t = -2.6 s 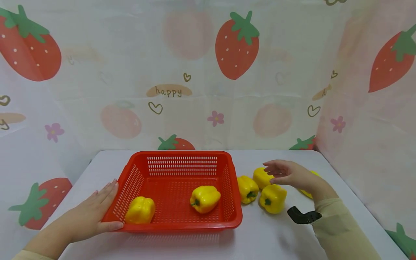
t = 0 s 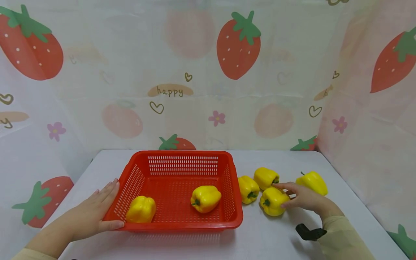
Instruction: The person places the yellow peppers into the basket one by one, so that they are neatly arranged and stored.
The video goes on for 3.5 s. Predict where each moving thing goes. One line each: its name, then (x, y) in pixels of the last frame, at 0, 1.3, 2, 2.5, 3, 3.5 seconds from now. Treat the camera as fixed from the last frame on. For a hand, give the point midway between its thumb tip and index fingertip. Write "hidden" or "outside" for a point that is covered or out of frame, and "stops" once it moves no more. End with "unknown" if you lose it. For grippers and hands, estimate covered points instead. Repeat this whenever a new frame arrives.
yellow bell pepper: (274, 201) (276, 200) (279, 192) (278, 185) (277, 179) (274, 173)
right hand: (268, 189) (271, 191) (274, 184) (273, 178) (270, 172) (268, 167)

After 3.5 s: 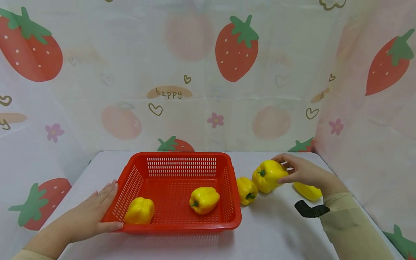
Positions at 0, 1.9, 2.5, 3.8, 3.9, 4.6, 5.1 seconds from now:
yellow bell pepper: (272, 174) (240, 164) (226, 167) (209, 172) (209, 171) (209, 183) (209, 183)
right hand: (266, 169) (237, 160) (224, 161) (209, 166) (209, 166) (211, 165) (213, 164)

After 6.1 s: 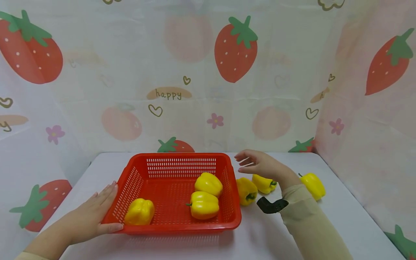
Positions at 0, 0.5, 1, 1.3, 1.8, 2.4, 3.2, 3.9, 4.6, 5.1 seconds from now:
right hand: (232, 163) (239, 166) (241, 174) (242, 178) (241, 177) (239, 178) (238, 182) (238, 184) (240, 182) (235, 182)

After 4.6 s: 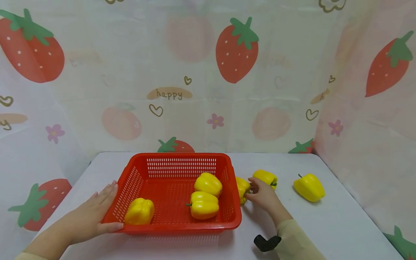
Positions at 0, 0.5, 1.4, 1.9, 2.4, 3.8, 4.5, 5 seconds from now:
yellow bell pepper: (242, 190) (242, 189) (243, 188) (246, 183) (251, 175) (243, 157) (224, 156) (214, 159)
right hand: (239, 182) (235, 182) (236, 182) (242, 176) (247, 169) (239, 153) (221, 153) (211, 157)

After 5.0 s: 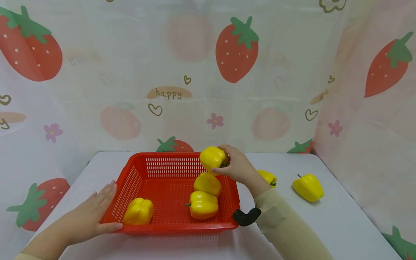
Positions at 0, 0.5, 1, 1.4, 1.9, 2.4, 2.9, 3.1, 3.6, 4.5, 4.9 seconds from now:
yellow bell pepper: (213, 159) (203, 163) (197, 166) (193, 168) (181, 180) stops
right hand: (210, 157) (201, 161) (194, 163) (192, 165) (194, 169) (194, 169) (198, 166) (201, 164) (210, 162) (233, 158) (246, 159)

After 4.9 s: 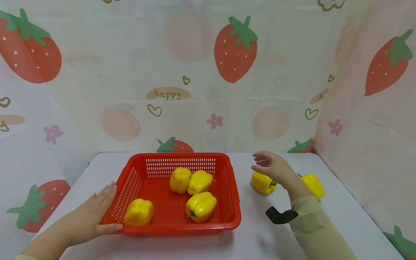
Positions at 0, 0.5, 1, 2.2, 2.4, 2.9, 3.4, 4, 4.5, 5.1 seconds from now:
yellow bell pepper: (263, 183) (263, 183) (263, 183) (263, 183) (263, 183) (261, 181) (261, 180) (261, 181) (261, 178) (262, 172)
right hand: (246, 159) (255, 162) (260, 165) (260, 173) (260, 173) (259, 174) (259, 174) (258, 175) (258, 172) (260, 166)

